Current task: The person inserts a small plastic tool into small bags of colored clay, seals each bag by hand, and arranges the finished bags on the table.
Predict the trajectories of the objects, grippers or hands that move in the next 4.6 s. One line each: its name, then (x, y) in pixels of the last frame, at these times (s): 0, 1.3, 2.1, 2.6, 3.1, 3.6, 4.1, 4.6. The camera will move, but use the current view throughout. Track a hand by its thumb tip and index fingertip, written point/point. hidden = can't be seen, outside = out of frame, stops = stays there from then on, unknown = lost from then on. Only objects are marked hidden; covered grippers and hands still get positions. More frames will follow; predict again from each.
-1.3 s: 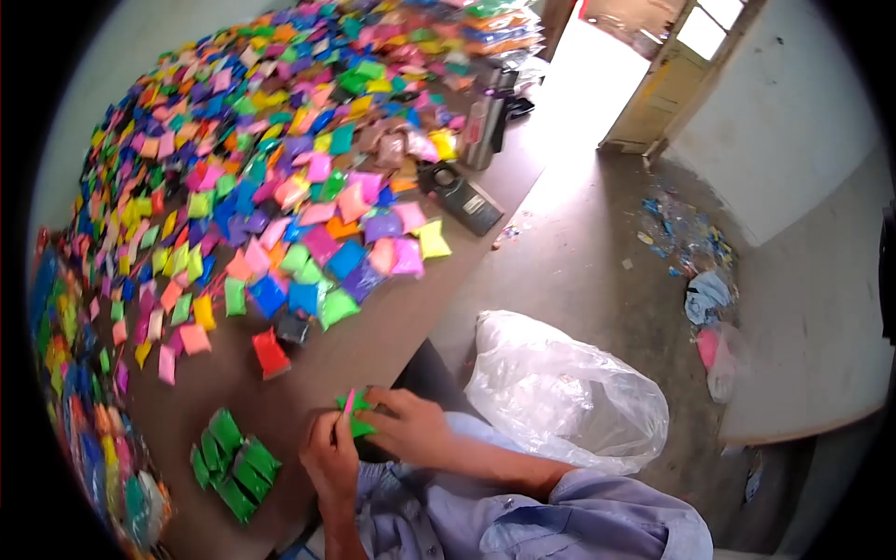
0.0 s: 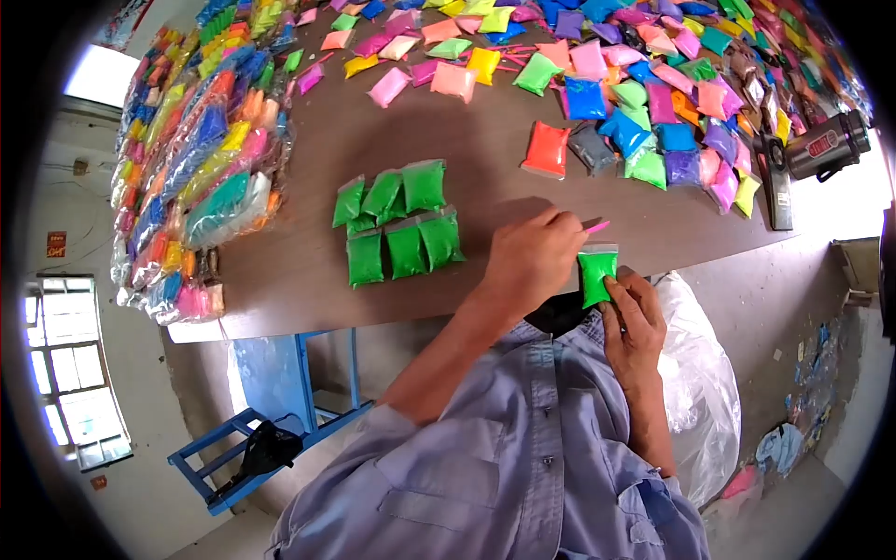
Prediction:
small bag of green clay: (598, 274) (609, 279) (614, 280) (616, 279) (611, 275) stops
small pink plastic tool: (595, 228) (604, 258) (622, 261) (624, 263) (610, 275) (593, 258) (597, 254) (618, 259)
left hand: (577, 238)/(570, 239) (586, 264)/(580, 264) (604, 267)/(594, 267) (604, 265)/(595, 266) (593, 282)/(585, 280) (579, 271)/(570, 269) (580, 266)/(573, 262) (595, 263)/(590, 265)
right hand: (606, 303)/(610, 280) (621, 285)/(611, 298) (621, 282)/(613, 295) (620, 282)/(613, 295) (623, 279)/(613, 295) (624, 279)/(614, 298) (624, 279)/(614, 295) (616, 281)/(606, 293)

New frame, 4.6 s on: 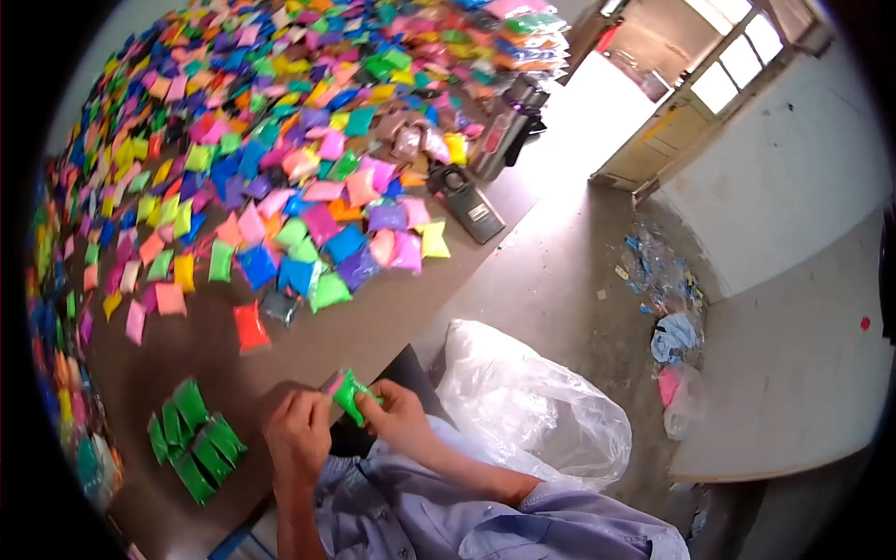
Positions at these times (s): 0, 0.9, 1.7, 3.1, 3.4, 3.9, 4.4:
small bag of green clay: (350, 396) (351, 405) (347, 402) (349, 394) (342, 390) (362, 373) (356, 386)
small pink plastic tool: (336, 384) hidden hidden (325, 386) (317, 383) (335, 383) (326, 375)
left hand: (321, 399)/(318, 403) (324, 407)/(318, 390) (322, 419)/(316, 412) (318, 401)/(314, 404) (313, 396)/(307, 403) (323, 405)/(320, 404) (321, 388)/(317, 393)
right hand: (357, 394)/(360, 405) (357, 400)/(364, 400) (358, 393)/(366, 407) (356, 420)/(342, 389) (363, 416)/(345, 391) (371, 378)/(369, 379) (367, 386)/(374, 385)

